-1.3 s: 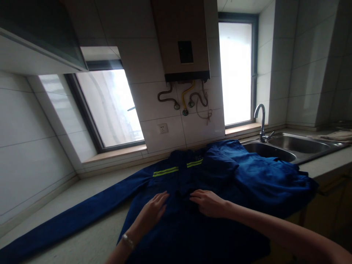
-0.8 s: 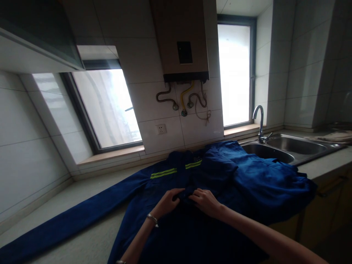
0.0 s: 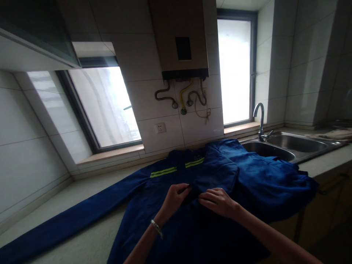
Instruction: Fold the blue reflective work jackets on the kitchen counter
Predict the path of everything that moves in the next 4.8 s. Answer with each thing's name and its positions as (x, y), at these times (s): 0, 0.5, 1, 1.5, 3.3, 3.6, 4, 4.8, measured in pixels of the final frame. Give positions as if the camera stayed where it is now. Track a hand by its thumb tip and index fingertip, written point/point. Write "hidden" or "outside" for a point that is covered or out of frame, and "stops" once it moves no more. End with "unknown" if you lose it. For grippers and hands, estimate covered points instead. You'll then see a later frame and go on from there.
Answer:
blue work jacket with reflective stripes: (182, 205) (182, 205) (182, 206) (181, 206) hidden (184, 202) (183, 197) (183, 193)
left hand: (193, 189)/(193, 193) (195, 194)/(199, 193) (194, 195)/(202, 193) (194, 207)/(198, 200) (157, 194)/(154, 183) (152, 198)/(146, 190) (147, 197)/(149, 190) (148, 196)/(149, 189)
right hand: (205, 203)/(200, 203) (211, 196)/(201, 196) (212, 196)/(201, 195) (210, 201)/(197, 195) unknown

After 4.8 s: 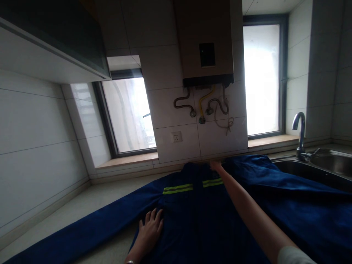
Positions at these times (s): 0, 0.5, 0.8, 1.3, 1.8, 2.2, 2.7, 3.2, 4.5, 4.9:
blue work jacket with reflective stripes: (200, 219) (201, 220) (201, 220) (201, 221) (199, 227) stops
right hand: (210, 167)/(211, 165) (207, 171)/(209, 168) (211, 167)/(213, 165) (201, 173)/(205, 168) (183, 182)/(185, 177) (192, 188)/(195, 179) (196, 192)/(197, 183) (199, 198)/(197, 188) (218, 229)/(211, 215) (220, 226)/(212, 217)

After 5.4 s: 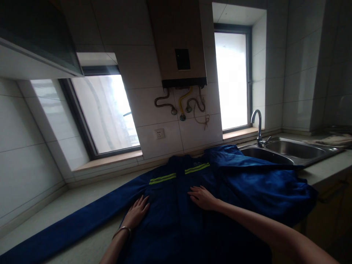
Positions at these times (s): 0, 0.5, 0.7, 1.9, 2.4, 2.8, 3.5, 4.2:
left hand: (147, 206)/(148, 197) (146, 201)/(147, 193) (148, 198)/(149, 189) (169, 196)/(174, 196) (149, 190)/(153, 186) unknown
right hand: (192, 197)/(187, 193) (195, 177)/(194, 171) (195, 174)/(195, 168) (191, 164)/(192, 159) (195, 166)/(191, 165) (200, 172)/(195, 173) (190, 184)/(191, 172) (193, 171)/(192, 172)

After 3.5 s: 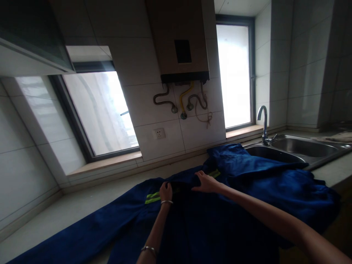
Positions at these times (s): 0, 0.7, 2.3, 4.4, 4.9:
right hand: (195, 189)/(195, 175) (197, 174)/(196, 175) (200, 174)/(200, 174) (203, 167)/(200, 165) (205, 167)/(202, 164)

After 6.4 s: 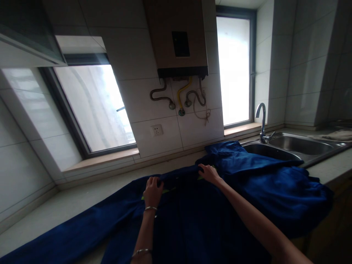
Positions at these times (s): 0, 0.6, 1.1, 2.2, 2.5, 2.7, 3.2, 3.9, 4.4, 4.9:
blue work jacket with reflective stripes: (184, 221) (184, 220) (184, 220) (183, 217) (183, 208) stops
left hand: (161, 182)/(160, 180) (160, 186)/(163, 176) (158, 188)/(160, 178) (160, 180)/(161, 175) (160, 167)/(162, 162) (166, 171)/(164, 163) (173, 179)/(170, 173) (173, 184)/(174, 175) stops
right hand: (200, 172)/(199, 166) (200, 172)/(197, 164) (202, 170)/(196, 162) (200, 167)/(196, 164) (195, 157)/(193, 157) (189, 162)/(188, 159) (185, 165)/(188, 165) (187, 156)/(188, 156) (181, 161)/(180, 159) (168, 167)/(168, 168)

